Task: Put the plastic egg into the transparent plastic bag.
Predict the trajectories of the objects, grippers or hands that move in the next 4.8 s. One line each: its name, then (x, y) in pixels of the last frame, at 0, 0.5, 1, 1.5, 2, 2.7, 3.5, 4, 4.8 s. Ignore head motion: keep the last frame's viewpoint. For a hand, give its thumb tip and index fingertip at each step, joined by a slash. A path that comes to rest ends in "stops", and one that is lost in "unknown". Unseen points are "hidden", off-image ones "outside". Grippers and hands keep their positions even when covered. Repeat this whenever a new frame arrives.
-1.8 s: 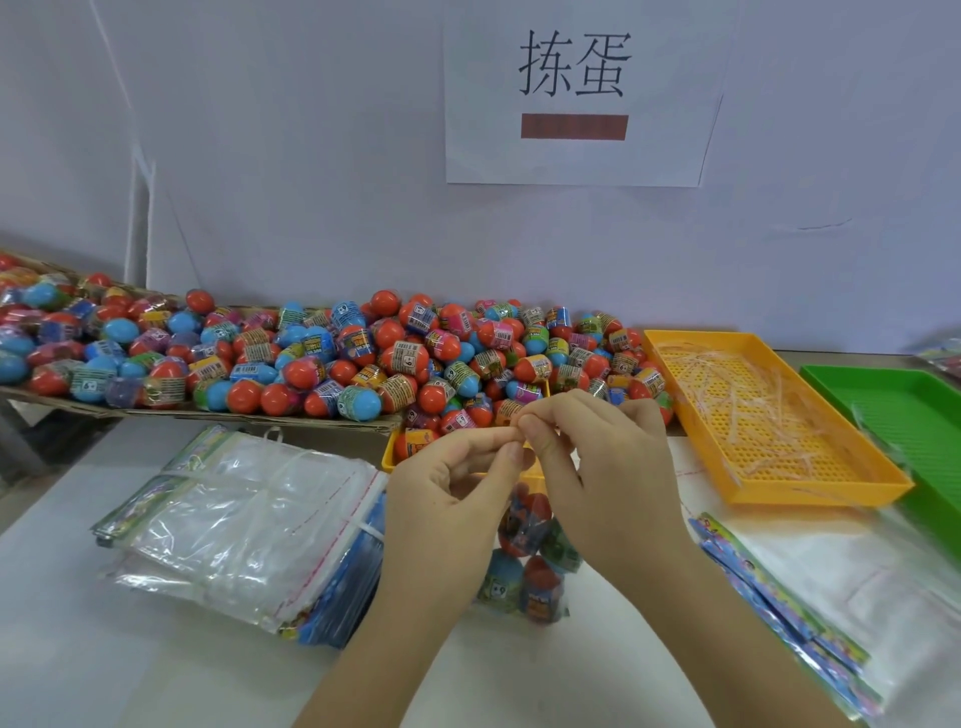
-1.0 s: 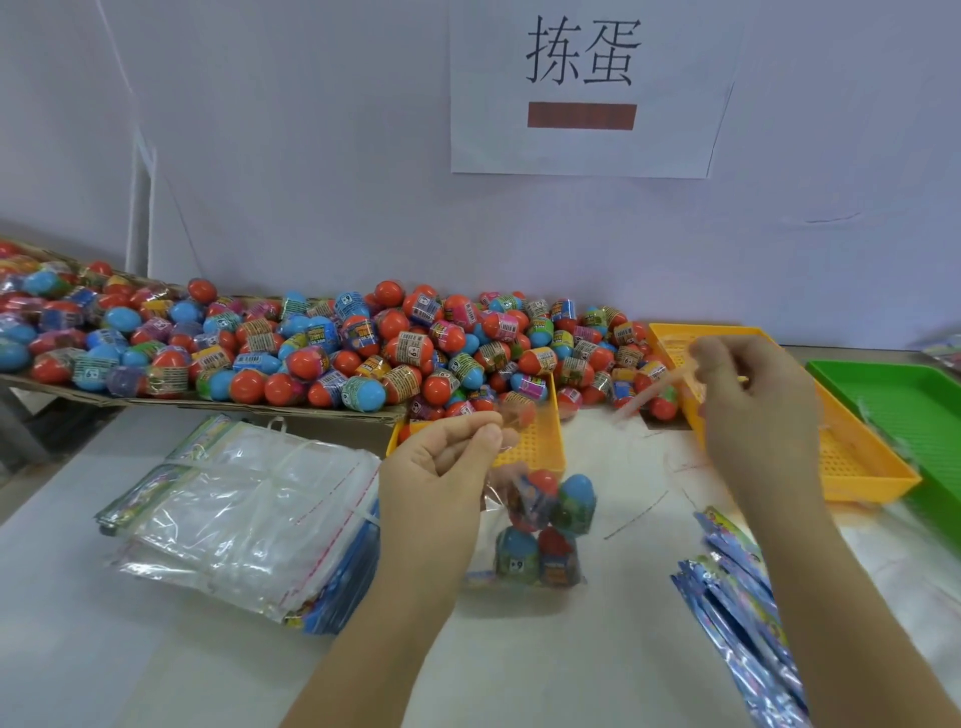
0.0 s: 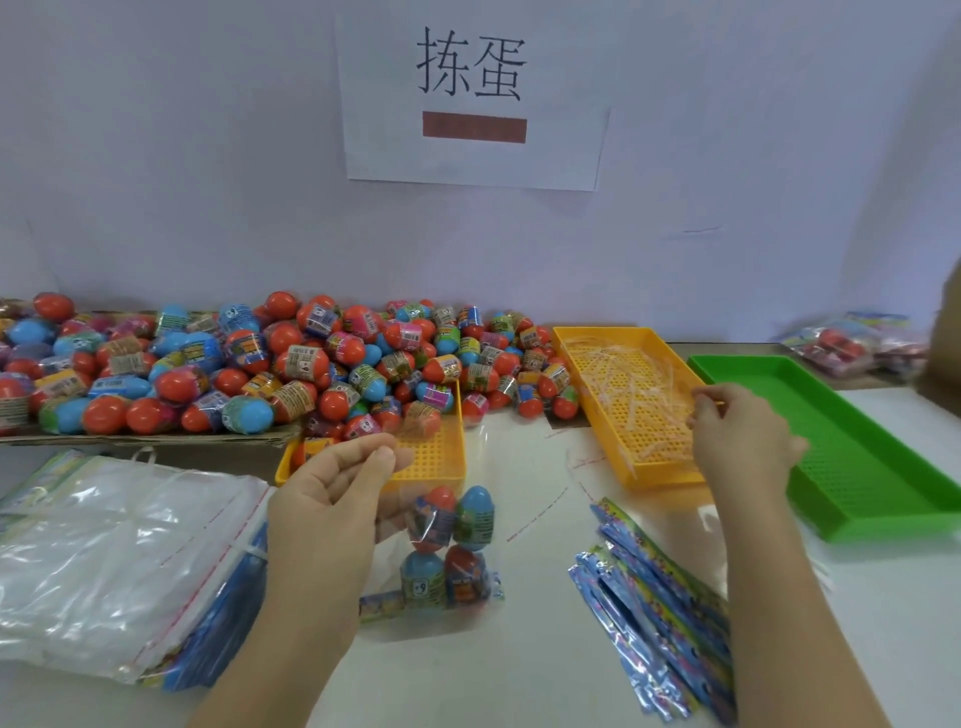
transparent bag with four plastic eggs: (440, 540) (443, 543) (439, 542) (437, 538) (435, 535) (428, 529) (442, 507) (436, 508) (483, 539)
left hand: (380, 450)/(388, 436) (386, 455)/(395, 442) (380, 453)/(386, 440) (383, 452)/(388, 438) (378, 450)/(385, 434) (366, 446)/(371, 429) (411, 448)/(422, 430) (386, 442)/(407, 431) (397, 485)/(415, 449)
right hand: (710, 395)/(697, 390) (724, 211)/(710, 216) (627, 328)/(644, 337) (630, 216)/(600, 276) (662, 246)/(633, 274) (535, 356)/(549, 316) (478, 451)/(462, 459) (486, 448)/(472, 447) (544, 464)/(528, 441)

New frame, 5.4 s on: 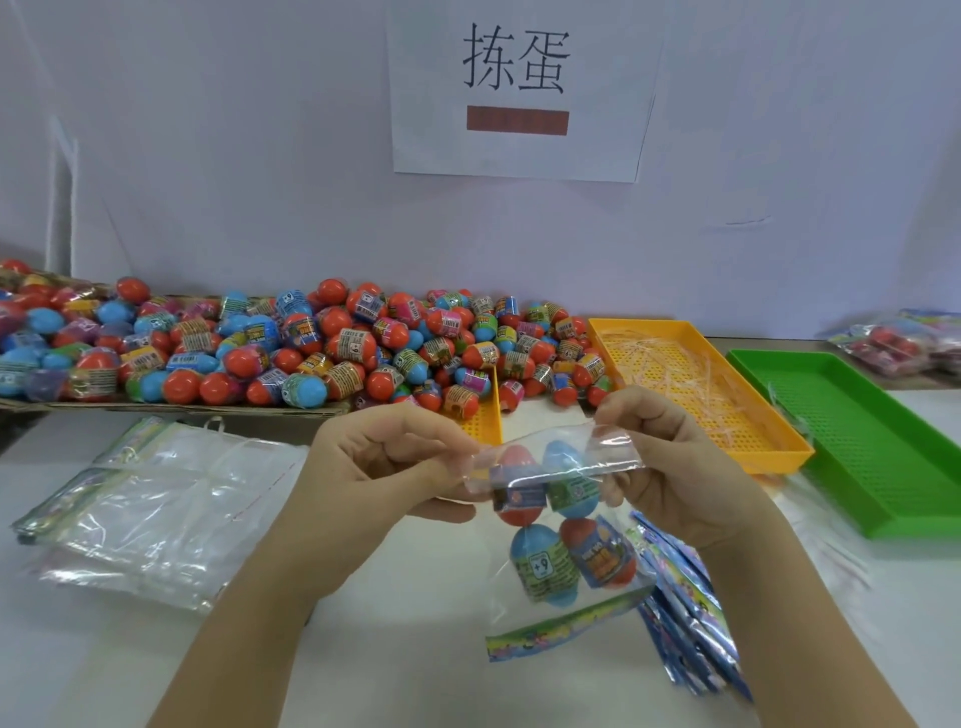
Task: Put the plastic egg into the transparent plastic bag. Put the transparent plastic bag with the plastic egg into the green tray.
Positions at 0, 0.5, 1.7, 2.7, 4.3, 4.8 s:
transparent bag with four plastic eggs: (556, 533) (550, 538) (546, 546) (503, 468) hidden hidden
left hand: (483, 464)/(481, 448) (463, 464)/(474, 465) (489, 487)/(495, 472) (449, 428)/(457, 391) unknown
right hand: (611, 435)/(596, 420) (611, 444)/(614, 445) (613, 446)/(612, 449) (560, 426)/(541, 424) unknown

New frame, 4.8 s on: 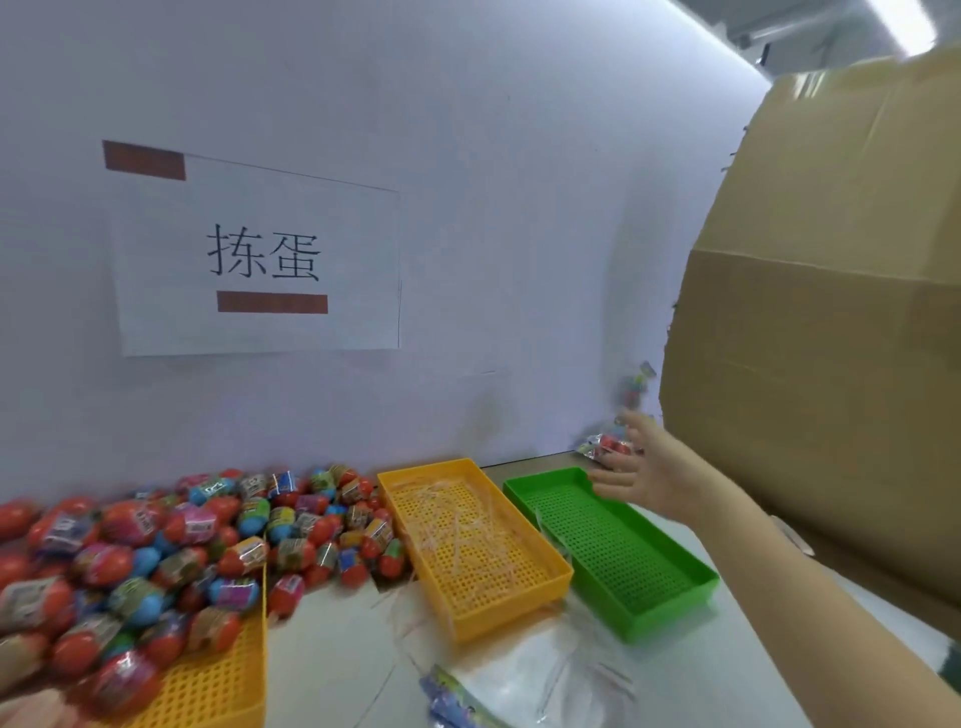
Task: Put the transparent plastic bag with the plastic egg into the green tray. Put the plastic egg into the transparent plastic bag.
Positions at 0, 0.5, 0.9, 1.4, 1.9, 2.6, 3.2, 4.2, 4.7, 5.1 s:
transparent bag with colorful header: hidden (545, 694) (523, 681) (331, 593) (314, 640) (185, 697) (175, 696) (180, 705) (196, 691) (145, 716)

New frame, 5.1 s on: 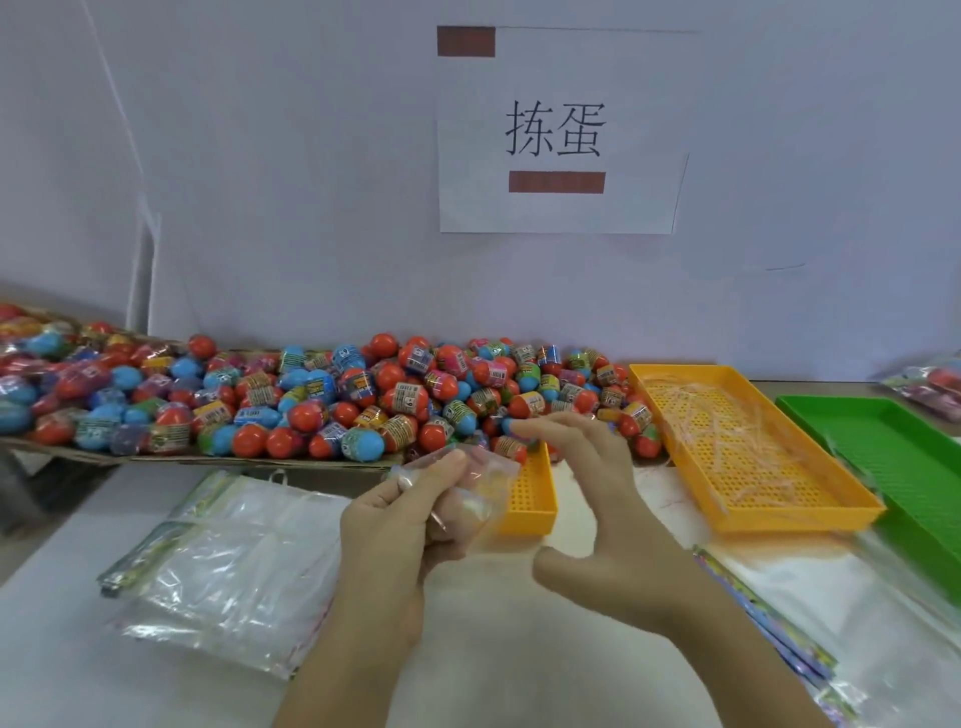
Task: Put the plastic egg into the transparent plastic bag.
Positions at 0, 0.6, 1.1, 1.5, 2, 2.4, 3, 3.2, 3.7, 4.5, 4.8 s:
transparent bag with colorful header: (463, 495) (480, 559) (471, 501) (479, 500) (513, 504) (508, 522) (506, 537) (514, 553) (536, 534) (551, 512) (523, 489)
red plastic egg with orange label: hidden hidden hidden hidden (569, 428) (549, 455) (539, 479) (536, 499) (514, 490) (526, 514) (511, 525)
left hand: (465, 457)/(468, 464) (552, 513)/(514, 462) (468, 468)/(471, 457) (478, 472)/(476, 461) (549, 504)/(534, 487) (558, 512)/(545, 480) (558, 514)/(536, 457) (561, 516)/(545, 460) (505, 475)/(522, 449) (524, 481)/(520, 454) (508, 493)/(510, 473)
right hand: (532, 560)/(496, 441) (539, 490)/(526, 522) (488, 446)/(490, 422) (579, 385)/(583, 345) (561, 439)/(572, 386) (543, 474)/(545, 422) (549, 447)/(533, 443) (537, 469)/(524, 468) (527, 497)/(518, 465) (539, 487)/(544, 457) (534, 487)/(521, 438)

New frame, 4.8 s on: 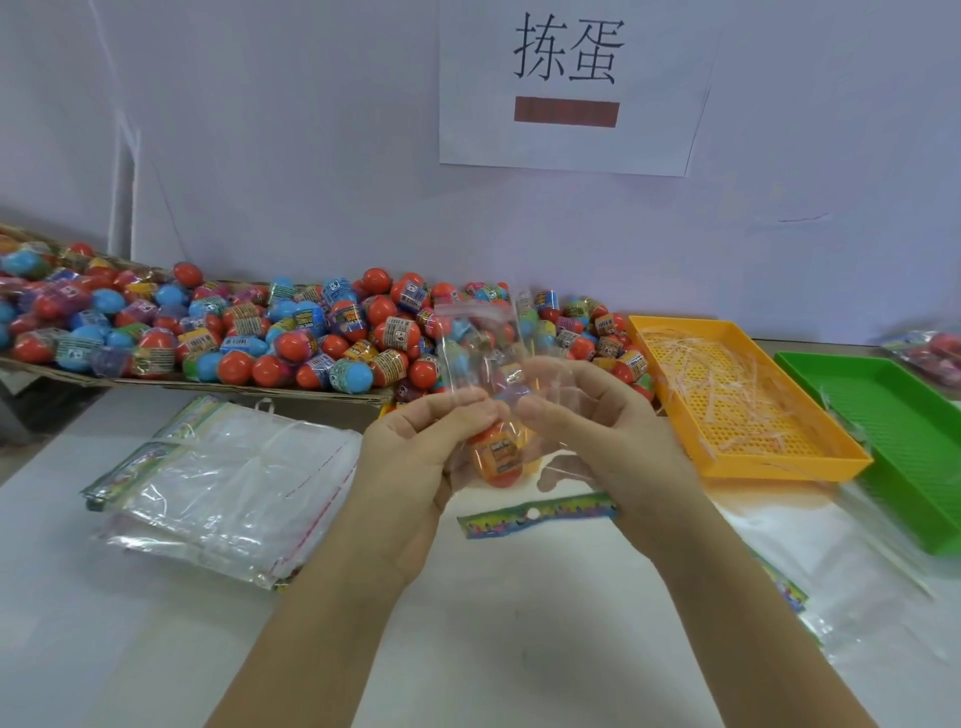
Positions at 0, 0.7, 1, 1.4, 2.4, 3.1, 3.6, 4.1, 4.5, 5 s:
transparent bag with colorful header: (510, 417) (501, 386) (507, 389) (461, 356) (549, 407) (552, 417) (562, 413) (550, 400) (558, 401) (551, 398)
red plastic egg with orange label: (497, 452) (484, 423) (483, 422) (455, 393) (515, 431) (517, 440) (523, 439) (523, 438) stops
blue plastic egg with purple label: hidden hidden hidden hidden (629, 332) (592, 371) (634, 325) (614, 345) (611, 347) (590, 374)
left hand: (495, 420)/(499, 404) (495, 417)/(489, 384) (504, 410)/(506, 401) (469, 363)/(464, 373) (546, 434)/(544, 410) (548, 452)/(553, 399) (552, 462)/(551, 401) (555, 457)/(552, 394) (553, 454)/(551, 385) (557, 446)/(552, 376)
right hand: (521, 411)/(511, 369) (510, 441)/(498, 416) (495, 443)/(496, 423) (561, 394)/(553, 374) (627, 325)/(637, 293) (577, 355)/(585, 341) (651, 309)/(643, 303) (629, 328)/(627, 323) (632, 320)/(616, 330) (588, 367)/(578, 358)

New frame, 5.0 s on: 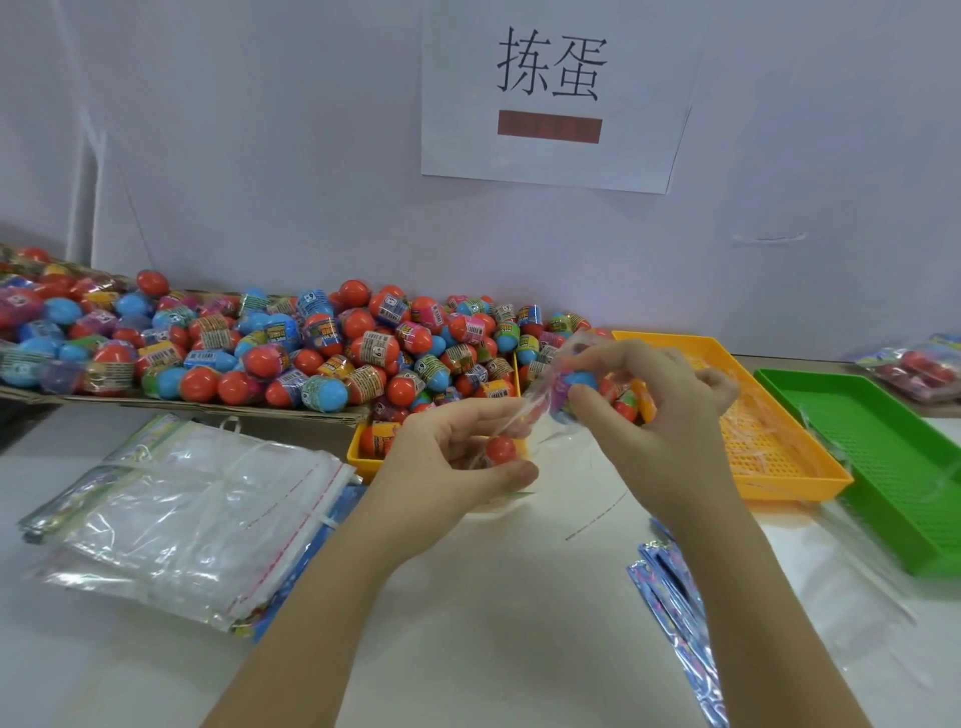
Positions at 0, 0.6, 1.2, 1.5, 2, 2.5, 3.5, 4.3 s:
transparent bag with colorful header: (533, 420) (535, 421) (530, 432) (525, 412) (512, 401) (502, 396) (326, 357) (518, 423)
red plastic egg with orange label: (502, 455) (500, 458) (489, 471) (499, 442) (492, 438) (490, 430) (332, 406) (478, 472)
blue plastic egg with purple label: (574, 396) (530, 422) (536, 462) (547, 453) (534, 446) (537, 438) (375, 376) (519, 480)
left hand: (539, 471)/(535, 397) (526, 456)/(535, 397) (511, 418)/(506, 403) (541, 456)/(526, 425) (539, 448)/(529, 419) (526, 435)/(525, 408) (358, 349)/(364, 351) (538, 505)/(526, 431)
right hand: (572, 389)/(562, 379) (518, 416)/(521, 388) (498, 415)/(505, 389) (519, 407)/(529, 364) (521, 394)/(526, 415) (525, 384)/(531, 417) (419, 405)/(434, 400) (545, 371)/(567, 332)

